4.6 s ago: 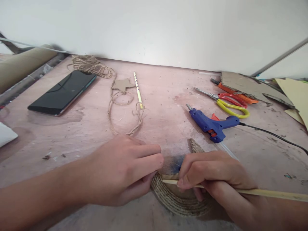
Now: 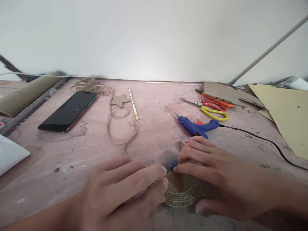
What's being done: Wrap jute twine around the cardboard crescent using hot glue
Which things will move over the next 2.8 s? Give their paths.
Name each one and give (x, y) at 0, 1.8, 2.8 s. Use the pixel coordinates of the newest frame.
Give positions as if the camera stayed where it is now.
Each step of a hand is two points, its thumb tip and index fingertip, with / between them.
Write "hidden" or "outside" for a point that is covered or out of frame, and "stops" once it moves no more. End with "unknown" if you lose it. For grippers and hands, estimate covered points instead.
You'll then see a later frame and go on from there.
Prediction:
twine-wrapped cardboard crescent: (180, 189) (170, 190) (170, 189)
left hand: (165, 206)/(164, 193) outside/(167, 209) (176, 209)/(162, 206)
right hand: (190, 211)/(177, 179) (186, 205)/(200, 228) (189, 209)/(194, 230)

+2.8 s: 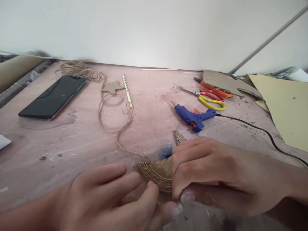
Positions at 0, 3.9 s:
twine-wrapped cardboard crescent: (162, 176) (181, 168)
left hand: (167, 194)/(154, 191) (167, 187)/(168, 157)
right hand: (180, 194)/(184, 213) (198, 103)/(203, 109)

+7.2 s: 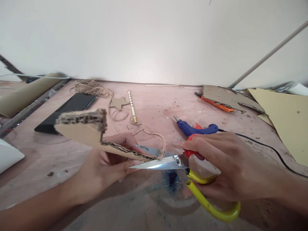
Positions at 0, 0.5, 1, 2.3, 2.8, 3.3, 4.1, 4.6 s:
twine-wrapped cardboard crescent: hidden (91, 160) (164, 175) (176, 163) (174, 168) (168, 173) stops
red and yellow scissors: (188, 168) (211, 144) hidden (201, 102) stops
blue hot glue gun: (193, 130) (193, 130) (193, 130) (193, 130) (196, 132) (200, 146) (217, 199) (216, 201)
right hand: (184, 179)/(191, 164) (191, 158)/(195, 135) unknown

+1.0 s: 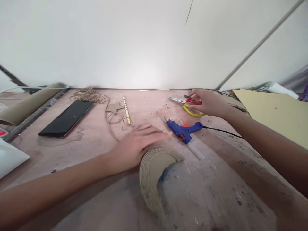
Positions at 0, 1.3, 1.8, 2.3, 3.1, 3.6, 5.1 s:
twine-wrapped cardboard crescent: (154, 168) (162, 156) (162, 162) (156, 166) stops
blue hot glue gun: (183, 130) (183, 130) (184, 131) (186, 143) (192, 182) (192, 184) (189, 179)
left hand: (157, 147)/(168, 147) (153, 178)/(141, 191) (146, 175)/(155, 176) (149, 178)/(156, 157) (150, 185)/(157, 156) (151, 184)/(158, 157) (151, 180)/(157, 156)

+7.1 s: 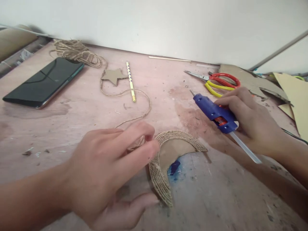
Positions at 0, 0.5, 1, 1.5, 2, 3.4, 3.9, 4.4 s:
twine-wrapped cardboard crescent: (166, 153) (166, 153) (170, 167) (180, 164) stops
blue hot glue gun: (218, 114) (208, 111) stops
jute twine: (142, 92) (108, 74) (59, 47) (106, 87) (115, 90) (119, 92) stops
right hand: (216, 121)/(213, 109) (204, 147)/(199, 137) (206, 153)/(187, 149) (189, 184)/(191, 193) (190, 187)/(192, 201) (182, 208)/(186, 206) (182, 207)/(188, 208) (181, 204)/(183, 197)

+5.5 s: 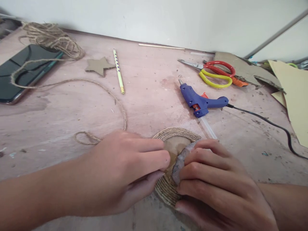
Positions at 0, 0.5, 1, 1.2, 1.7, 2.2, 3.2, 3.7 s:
left hand: (162, 168)/(151, 180) (159, 164)/(153, 180) (158, 160)/(151, 176) (156, 164)/(146, 178) stops
right hand: (175, 193)/(181, 195) (173, 201)/(172, 190) (171, 199)/(168, 184) (174, 201)/(166, 186) (166, 211)/(159, 188) (172, 201)/(165, 182) (175, 200)/(177, 196) (175, 200)/(181, 196)

